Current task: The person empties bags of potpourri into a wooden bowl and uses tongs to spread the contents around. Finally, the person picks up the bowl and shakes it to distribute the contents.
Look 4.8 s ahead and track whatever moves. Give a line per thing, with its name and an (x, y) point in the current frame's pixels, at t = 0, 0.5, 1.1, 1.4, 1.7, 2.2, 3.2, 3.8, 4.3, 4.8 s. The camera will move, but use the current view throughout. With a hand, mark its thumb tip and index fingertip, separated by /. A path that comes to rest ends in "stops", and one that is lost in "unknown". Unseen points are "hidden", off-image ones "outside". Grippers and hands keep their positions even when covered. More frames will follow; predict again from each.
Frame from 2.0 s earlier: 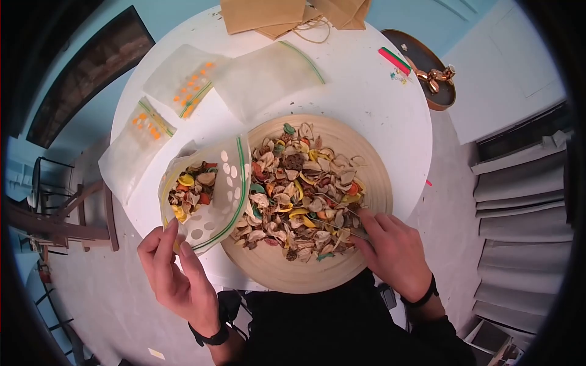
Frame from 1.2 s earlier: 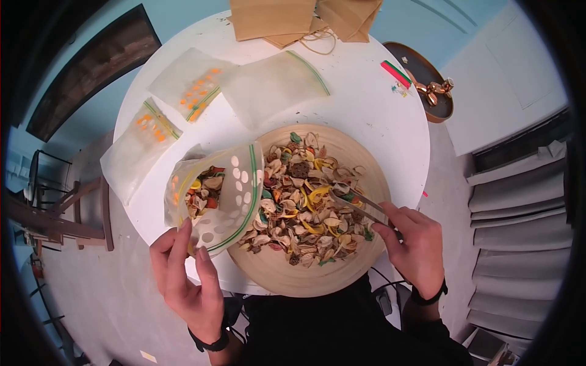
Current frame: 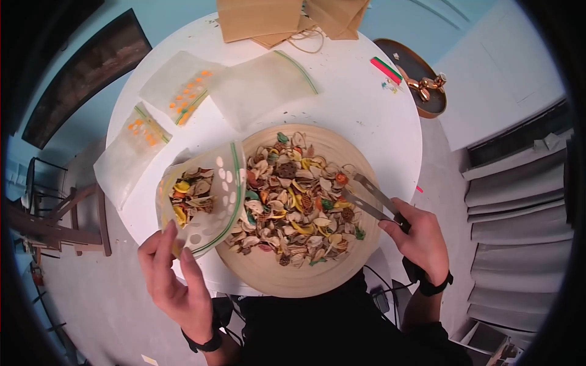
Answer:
clear zip bag with orange dots: (201, 195) (203, 195) (205, 194) (206, 193) (205, 195) (205, 197) (190, 202) (141, 163) (144, 165) (134, 143)
metal tongs: (375, 202) (367, 217) (365, 225) (379, 236) (366, 224) (336, 222) (225, 196) (375, 193) (367, 201) (365, 209)
pile of colorful potpourri: (293, 201) (299, 199) (297, 201) (297, 203) (293, 204) (284, 206) (277, 207) stops
left hand: (183, 251)/(168, 223) (182, 250)/(166, 223) (183, 250)/(171, 220) (186, 247)/(173, 218) (187, 252)/(172, 224) (186, 251)/(173, 222) (193, 250)/(173, 220) (102, 184)/(99, 182) (104, 199)/(97, 191) (85, 154)/(85, 157)
right hand: (383, 227)/(392, 206) (381, 239)/(384, 214) (380, 240)/(381, 220) (396, 250)/(395, 231) (378, 241)/(380, 215) (351, 239)/(356, 218) (265, 217)/(260, 186) (381, 219)/(391, 193) (373, 226)/(381, 198) (372, 234)/(379, 205)

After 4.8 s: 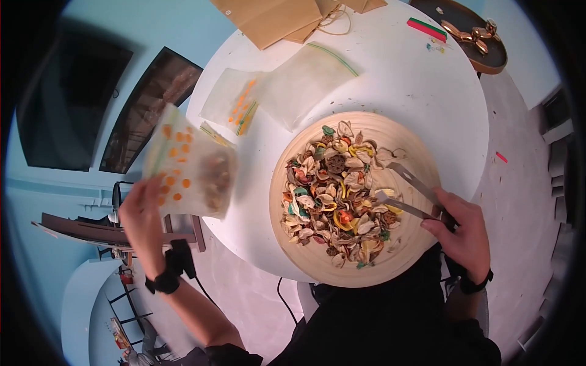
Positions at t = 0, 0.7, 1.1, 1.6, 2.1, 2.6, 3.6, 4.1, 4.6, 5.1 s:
clear zip bag with orange dots: (192, 165) (194, 172) (207, 174) (202, 173) (229, 196) (241, 205) (234, 220) (247, 209) stops
metal tongs: (416, 196) (415, 198) (421, 194) (419, 209) (388, 254) (391, 224) (391, 222) (393, 220) (383, 208) (384, 208)
left hand: (153, 181)/(155, 182) (160, 192)/(162, 191) (187, 194)/(181, 190) (170, 200)/(168, 200) (230, 248)/(234, 233) (243, 243)/(246, 234) (229, 255)/(213, 253) (243, 248)/(232, 245) (252, 250)/(231, 240) (253, 249)/(227, 239)
right hand: (424, 225)/(431, 191) (423, 229)/(429, 192) (429, 226)/(437, 187) (427, 238)/(433, 201) (419, 266)/(405, 240) (413, 244)/(409, 209) (405, 245)/(407, 213) (405, 240)/(410, 212) (396, 233)/(399, 202) (397, 239)/(402, 201)

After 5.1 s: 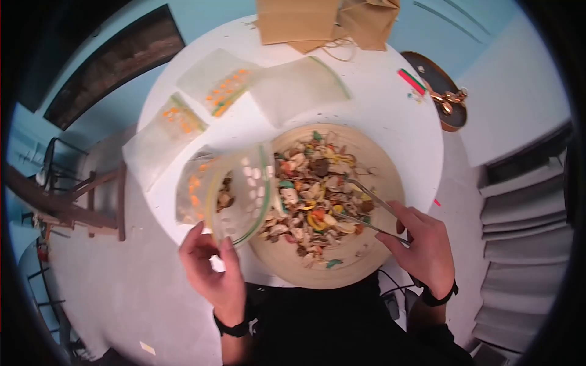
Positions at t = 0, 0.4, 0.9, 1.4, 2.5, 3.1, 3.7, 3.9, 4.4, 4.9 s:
metal tongs: (371, 210) (380, 233) (345, 260) (364, 219) (362, 211) (370, 210) (349, 207) (279, 197) (398, 219) (363, 218)
left hand: (226, 239)/(197, 222) (216, 237)/(195, 221) (210, 232)/(189, 216) (214, 235)/(187, 219) (215, 234)/(190, 220) (222, 236)/(194, 218) (227, 235)/(201, 215) (224, 235)/(198, 216) (214, 231)/(190, 216) (214, 235)/(193, 218)
right hand: (380, 237)/(389, 205) (387, 250)/(394, 225) (370, 272)/(367, 243) (381, 239)/(384, 207) (378, 231)/(384, 209) (384, 229)/(389, 212) (355, 221)/(361, 195) (316, 223)/(317, 193) (408, 242)/(414, 225) (374, 240)/(381, 217)

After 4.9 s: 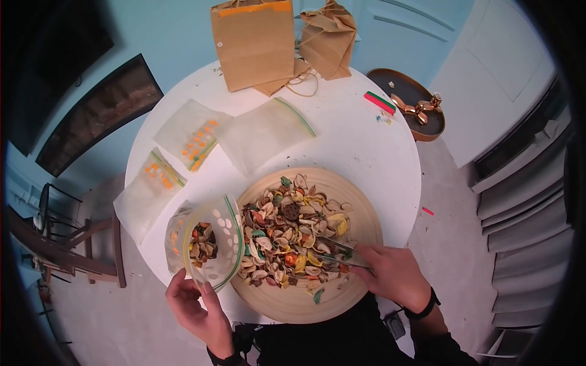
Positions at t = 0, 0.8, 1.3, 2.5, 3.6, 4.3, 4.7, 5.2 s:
metal tongs: (339, 253) (346, 257) (352, 250) (349, 212) (326, 209) (335, 211) (359, 208) (340, 238)
round dark brown seed pod: (290, 212) (290, 212) (290, 212) (290, 212) (296, 219) (320, 234) (320, 234) (313, 243)
right hand: (352, 271)/(357, 248) (359, 275)/(363, 256) (367, 265)/(371, 247) (364, 225)/(368, 212) (348, 215)/(335, 197) (355, 219)/(347, 202) (376, 215)/(376, 207) (356, 249)/(368, 238)

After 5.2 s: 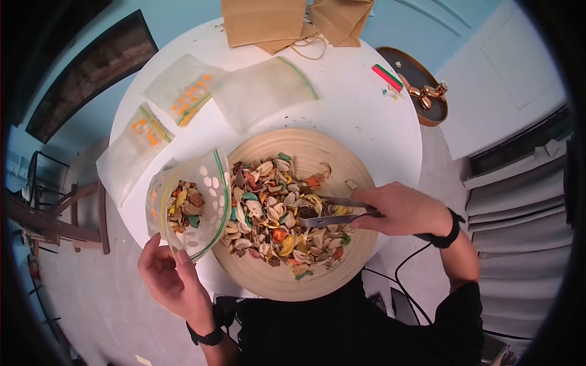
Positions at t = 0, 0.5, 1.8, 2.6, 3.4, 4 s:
clear zip bag with orange dots: (190, 203) (189, 204) (185, 205) (166, 195) (191, 201) (190, 203)
metal tongs: (337, 210) (341, 207) (319, 199) (385, 211) (349, 199) (351, 219)
round dark brown seed pod: (307, 213) (304, 209) (287, 195) hidden (191, 208) (192, 209)
left hand: (178, 250)/(153, 235) (181, 251)/(156, 236) (183, 250)/(161, 234) (132, 240)/(118, 223) (166, 245)/(151, 228) (169, 248)/(149, 232)
right hand: (354, 224)/(366, 214) (361, 225)/(362, 204) (347, 216)/(347, 192) (411, 225)/(406, 199) (390, 207)/(373, 187) (387, 229)/(373, 209)

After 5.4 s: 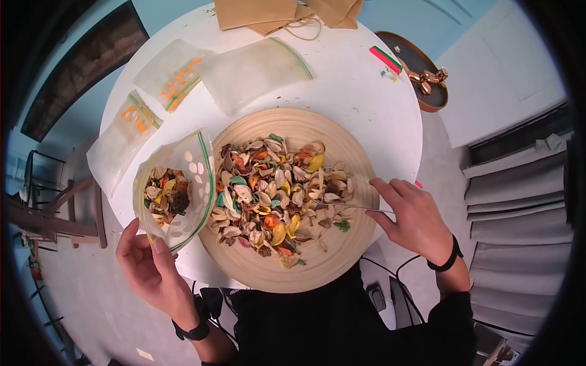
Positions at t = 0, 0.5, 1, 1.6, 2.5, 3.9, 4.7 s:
clear zip bag with orange dots: (174, 190) (173, 189) (172, 189) (157, 192) (168, 187) (169, 187) (133, 174)
metal tongs: (353, 195) (342, 196) (343, 192) (223, 189) (361, 200) (328, 193) (299, 150)
pile of colorful potpourri: (275, 199) (277, 198) (279, 197) (271, 201) (271, 201) (273, 198) (256, 203)
left hand: (155, 239)/(133, 222) (156, 238)/(133, 220) (163, 237)/(139, 218) (174, 234)/(145, 214) (150, 235)/(128, 216) (160, 233)/(137, 214) (102, 205)/(93, 187)
right hand: (372, 215)/(374, 184) (365, 214)/(367, 193) (363, 210)/(363, 190) (271, 206)/(254, 178) (381, 217)/(380, 205) (351, 216)/(354, 195) (322, 182)/(332, 153)

